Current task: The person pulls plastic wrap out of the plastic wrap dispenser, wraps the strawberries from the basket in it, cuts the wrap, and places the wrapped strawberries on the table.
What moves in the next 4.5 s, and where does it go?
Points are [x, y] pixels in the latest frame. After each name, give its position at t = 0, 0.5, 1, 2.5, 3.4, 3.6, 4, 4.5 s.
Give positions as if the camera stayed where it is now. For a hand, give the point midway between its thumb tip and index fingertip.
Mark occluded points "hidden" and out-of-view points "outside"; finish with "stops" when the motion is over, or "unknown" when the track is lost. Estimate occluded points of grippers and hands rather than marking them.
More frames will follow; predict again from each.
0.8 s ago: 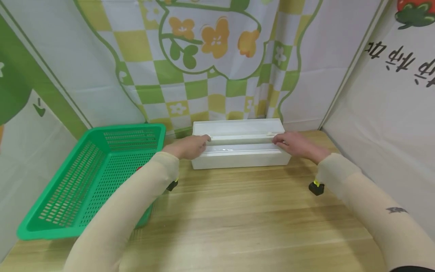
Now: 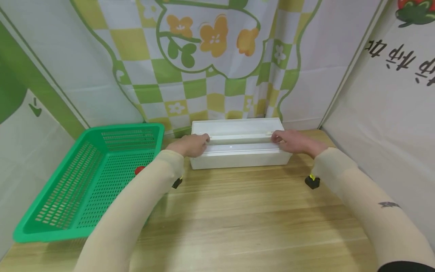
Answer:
clear plastic wrap sheet: hidden [240, 146] [239, 142] [240, 124] [241, 107] [241, 105] [244, 97] [245, 92]
left hand: [202, 143] [197, 145] [192, 139] [183, 108] [189, 76] [188, 69] [189, 52] [186, 37]
right hand: [267, 142] [267, 145] [267, 139] [275, 104] [283, 74] [286, 67] [293, 53] [302, 40]

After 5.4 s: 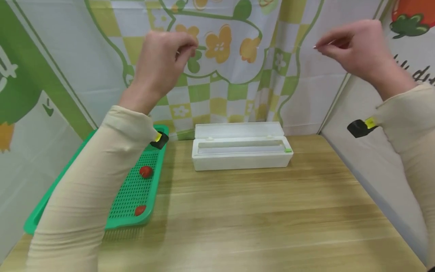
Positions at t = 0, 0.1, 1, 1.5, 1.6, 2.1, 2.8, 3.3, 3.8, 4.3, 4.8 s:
clear plastic wrap sheet: [249, 95] [249, 97] [248, 142] [255, 181] [255, 186] [252, 202] [249, 204] [248, 207] stops
left hand: [192, 51] [192, 55] [180, 139] [192, 214] [192, 227] [196, 255] [194, 253] [198, 255] [195, 256] [193, 260] [197, 258]
right hand: [311, 50] [314, 53] [335, 130] [338, 199] [335, 210] [318, 238] [302, 244] [298, 247] [300, 253] stops

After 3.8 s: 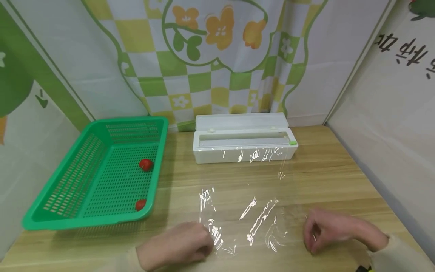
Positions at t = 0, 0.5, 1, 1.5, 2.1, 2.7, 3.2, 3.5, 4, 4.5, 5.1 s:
red strawberry: [146, 165] [146, 165] [146, 165] [146, 165] [146, 165] [146, 165] [147, 163] [146, 160] [140, 148] [130, 138] [181, 152]
left hand: [196, 252] [195, 256] [199, 255] [163, 182] [142, 145] [147, 154] [151, 163] [149, 165] [142, 151] [136, 139] [180, 154]
right hand: [303, 249] [303, 248] [303, 249] [304, 249] [301, 245] [301, 241] stops

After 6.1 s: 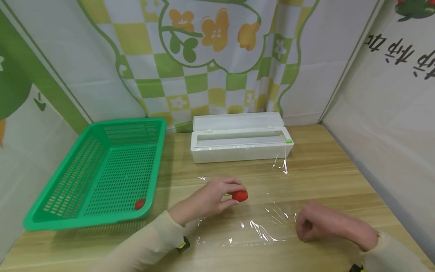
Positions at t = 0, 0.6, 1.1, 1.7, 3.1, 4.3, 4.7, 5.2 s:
clear plastic wrap sheet: [245, 198] [244, 197] [244, 196] [245, 196] [244, 192] [244, 187] stops
red strawberry: [240, 196] [251, 206] [252, 213] [252, 218] stops
left hand: [237, 196] [247, 207] [249, 213] [249, 220] stops
right hand: [296, 236] [296, 236] [296, 235] [297, 237] [266, 234] [259, 208] [266, 214] [275, 216]

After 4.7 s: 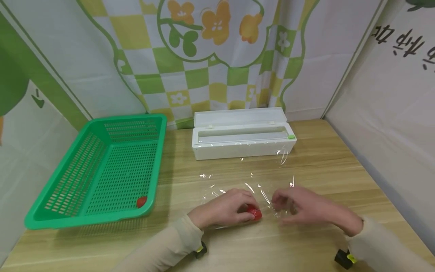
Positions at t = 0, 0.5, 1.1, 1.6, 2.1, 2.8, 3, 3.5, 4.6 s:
left hand: [251, 213] [250, 214] [249, 214] [248, 211] [247, 210] [222, 224] [219, 218] [216, 205] [244, 209]
right hand: [268, 211] [278, 214] [289, 205] [262, 207] [245, 214] [245, 213] [244, 213] [245, 212] [251, 204]

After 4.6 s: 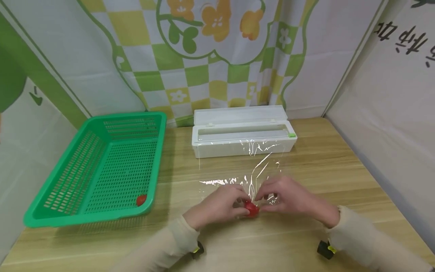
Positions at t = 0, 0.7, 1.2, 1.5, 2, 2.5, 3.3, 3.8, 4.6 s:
clear plastic wrap sheet: [246, 180] [245, 177] [246, 175] [245, 175] [245, 172] [245, 170] [244, 168] [244, 166] [244, 162]
red strawberry: [251, 209] [250, 205] [250, 201] [251, 199] [249, 194] [247, 190] [245, 183] [244, 179] [244, 173]
left hand: [244, 208] [241, 199] [243, 202] [242, 196] [240, 187] [239, 191] [236, 182] [235, 179] [233, 170]
right hand: [251, 203] [244, 204] [245, 196] [248, 190] [243, 193] [246, 184] [240, 182] [240, 178] [240, 171]

